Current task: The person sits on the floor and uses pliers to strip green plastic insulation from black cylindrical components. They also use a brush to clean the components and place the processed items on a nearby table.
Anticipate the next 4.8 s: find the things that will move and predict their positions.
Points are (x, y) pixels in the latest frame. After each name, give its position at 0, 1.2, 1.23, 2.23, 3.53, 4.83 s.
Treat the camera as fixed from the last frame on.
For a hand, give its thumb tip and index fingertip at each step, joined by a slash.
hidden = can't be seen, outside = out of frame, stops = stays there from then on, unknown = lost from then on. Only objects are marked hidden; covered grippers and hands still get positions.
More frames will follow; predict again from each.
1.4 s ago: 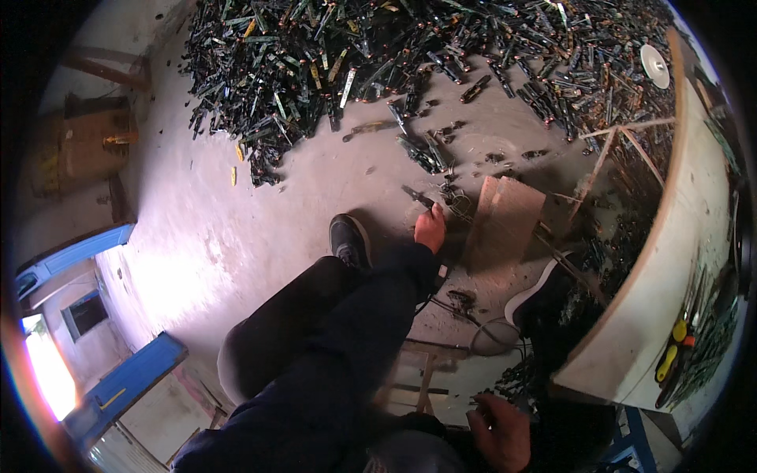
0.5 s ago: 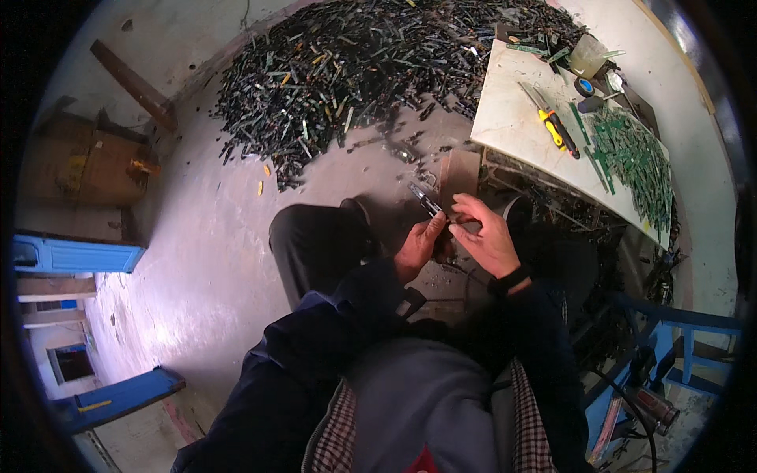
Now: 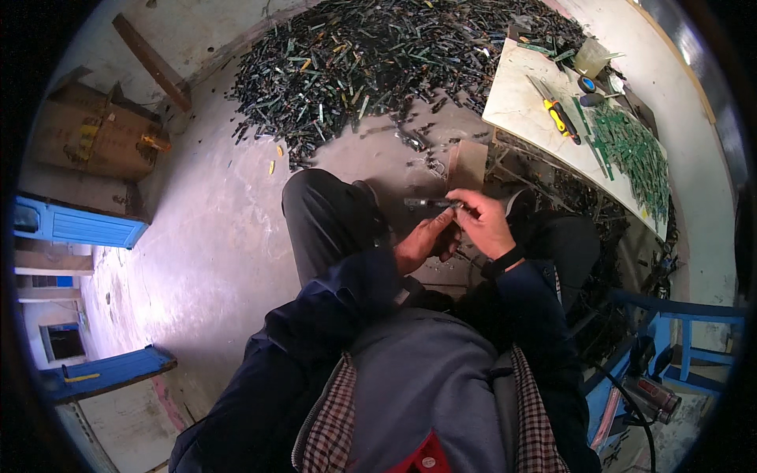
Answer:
black plastic component with circuit strip: (435, 205) (455, 221) (455, 222) (459, 227) (450, 236) (461, 211)
left hand: (444, 208)/(461, 233) (439, 213)/(446, 239) (439, 213)/(446, 238) (443, 219)/(447, 238) (446, 226)/(442, 244) (460, 187)/(460, 209)
right hand: (459, 212)/(453, 196) (477, 215)/(466, 201) (477, 215)/(466, 202) (460, 233)/(462, 221) (453, 237)/(458, 236) (478, 213)/(468, 208)

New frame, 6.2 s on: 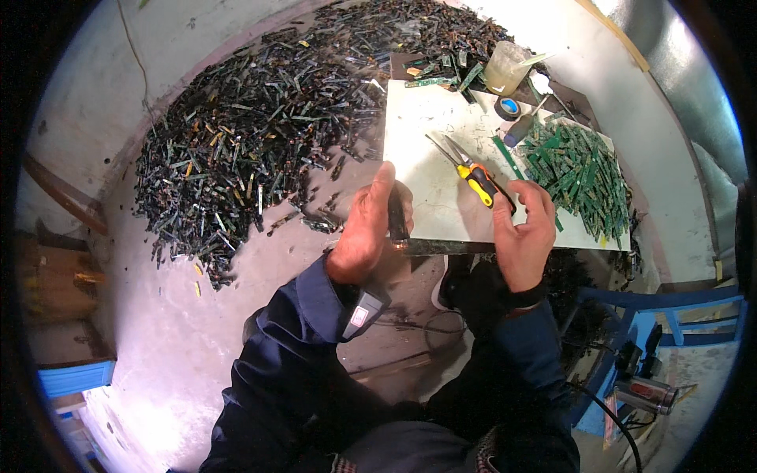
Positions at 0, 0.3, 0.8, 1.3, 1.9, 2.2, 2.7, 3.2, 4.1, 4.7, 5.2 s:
black plastic component with circuit strip: (397, 215) (400, 216) (375, 205) (385, 208) (365, 215) (363, 205) (352, 201) (374, 205) (391, 201) (391, 207) (400, 208)
orange and black needle-nose pliers: (475, 168) (484, 166) (527, 151) (478, 187) (384, 230) (397, 228) (402, 249) (410, 285) (410, 277) (409, 279) (419, 280)
left hand: (398, 163)/(412, 206) (399, 166)/(412, 205) (358, 159)/(381, 198) (372, 165)/(391, 203) (355, 164)/(384, 196) (343, 161)/(374, 198) (326, 162)/(360, 197) (359, 159)/(384, 203) (379, 155)/(401, 204) (384, 157)/(405, 209) (395, 166)/(416, 214)
right hand: (511, 201)/(520, 191) (505, 197)/(515, 193) (566, 191)/(545, 205) (533, 213)/(494, 204) (427, 259)/(410, 271) (392, 278)/(398, 289) (415, 285)/(412, 289) (424, 330)/(406, 309) (414, 320)/(400, 295) (414, 322)/(403, 299) (431, 321)/(419, 293)

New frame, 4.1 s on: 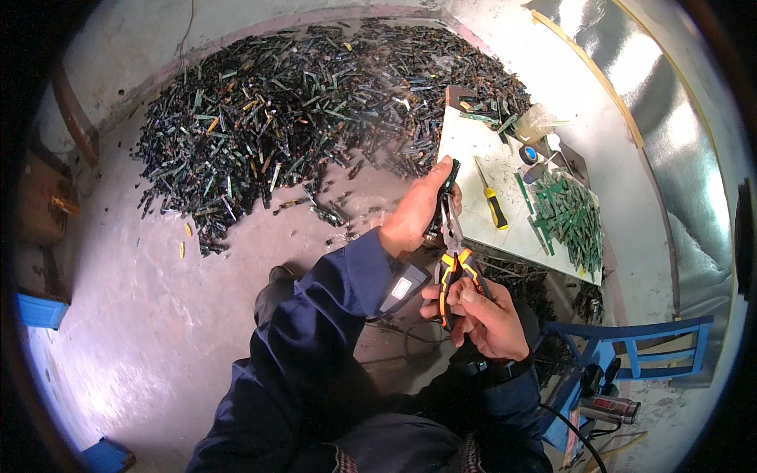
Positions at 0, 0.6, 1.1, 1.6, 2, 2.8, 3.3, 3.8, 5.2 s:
black plastic component with circuit strip: (445, 195) (446, 199) (452, 202) (449, 209) (455, 213) (451, 218) (471, 211) (467, 222) (484, 216)
orange and black needle-nose pliers: (455, 257) (456, 258) (466, 259) (460, 259) (459, 269) (473, 262) (484, 260) (486, 260) (476, 277)
left hand: (445, 157)/(452, 199) (452, 159)/(456, 203) (459, 168)/(461, 210) (455, 176)/(458, 220) (457, 183)/(464, 227) (458, 188)/(462, 230) (461, 194)/(460, 241) (464, 214)/(450, 250) (473, 205)/(458, 226)
right hand: (468, 286)/(443, 272) (470, 285)/(449, 273) (486, 284)/(462, 270) (479, 283)/(455, 270) (467, 290)/(438, 286) (474, 285)/(482, 276) (477, 279)/(475, 283) (485, 277)/(495, 274) (488, 286)/(457, 296)

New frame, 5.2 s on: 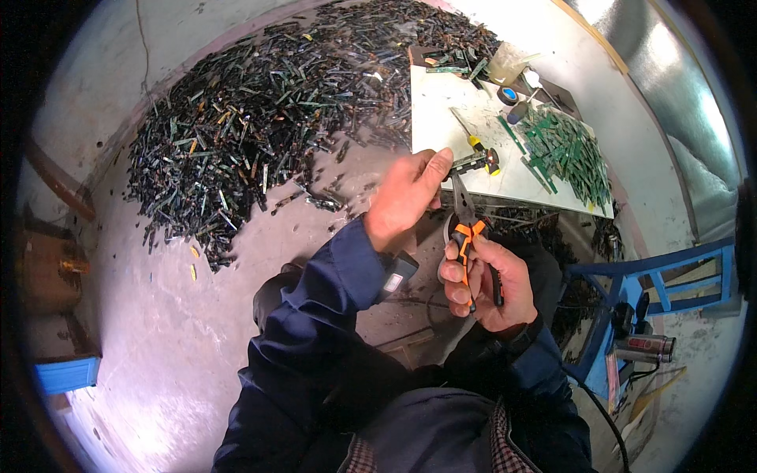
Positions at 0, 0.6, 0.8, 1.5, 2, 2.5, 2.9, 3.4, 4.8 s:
black plastic component with circuit strip: (466, 163) (468, 158) (461, 154) (453, 165) (445, 178) (430, 183) (447, 157) (454, 174) (440, 157)
orange and black needle-nose pliers: (468, 227) (464, 225) (461, 224) (484, 215) (471, 228) (453, 246) (458, 230) (483, 220) (455, 214)
left hand: (450, 153)/(443, 180) (446, 157)/(439, 173) (443, 150)/(437, 181) (440, 152)/(442, 195) (440, 150)/(425, 187) (408, 128)/(437, 171) (429, 146)/(435, 202) (433, 172)/(422, 184) (422, 164)/(433, 186)
right hand: (484, 235)/(452, 251) (465, 234)/(447, 252) (453, 241)/(452, 250) (485, 241)/(495, 235) (475, 237)/(464, 257) (471, 253)/(443, 273) (470, 238)/(441, 254) (479, 235)/(493, 238) (459, 230)/(440, 241)

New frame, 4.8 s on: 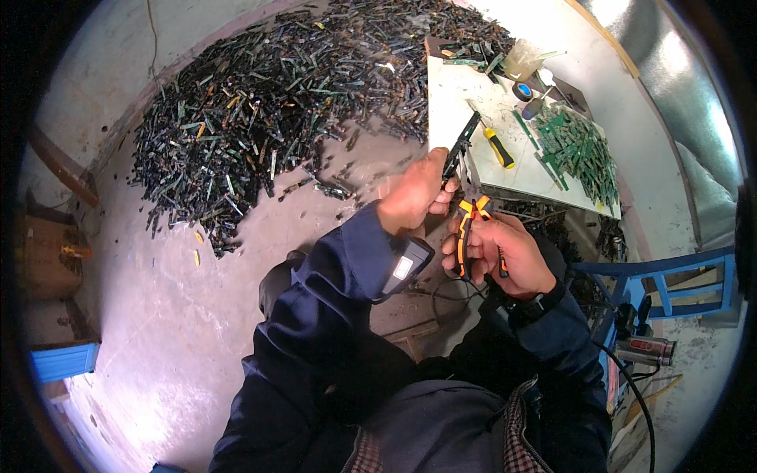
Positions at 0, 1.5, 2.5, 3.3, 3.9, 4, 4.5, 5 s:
black plastic component with circuit strip: (460, 147) (464, 161) (458, 182) (454, 178) stops
orange and black needle-nose pliers: (474, 203) (479, 215) (473, 225) (472, 221) (473, 222) (472, 221) (471, 217) (469, 213)
left hand: (442, 153)/(452, 175) (450, 169)/(456, 197) (448, 185)/(456, 206) (447, 183)/(453, 202) (450, 185)/(453, 200) (448, 185)/(451, 203) (440, 183)/(449, 207) (441, 182)/(451, 198)
right hand: (478, 220)/(459, 230) (484, 232)/(471, 245) (475, 241)/(469, 253) (470, 242)/(467, 255) (473, 240)/(468, 254) (474, 238)/(468, 253) (473, 232)/(472, 251) (474, 225)/(467, 242)

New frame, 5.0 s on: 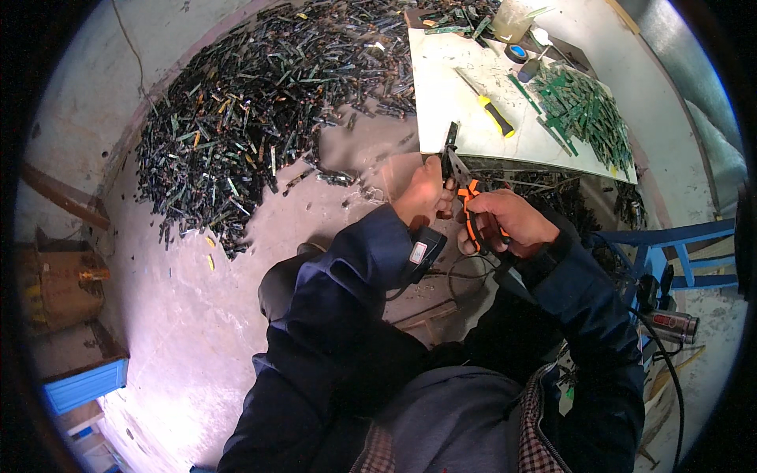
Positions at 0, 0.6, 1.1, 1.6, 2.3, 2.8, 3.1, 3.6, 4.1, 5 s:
orange and black needle-nose pliers: (467, 190) (473, 196) (483, 186) (479, 183) (474, 186) (465, 192) (460, 193) (478, 185) (471, 198) (485, 189)
right hand: (474, 203)/(469, 222) (477, 215)/(474, 230) (487, 211)/(501, 214) (487, 209)/(497, 208) (470, 207)/(478, 218) (473, 198)/(453, 208) (470, 198)/(452, 216) (477, 200)/(491, 196) (464, 217)/(465, 221) (478, 214)/(486, 216)

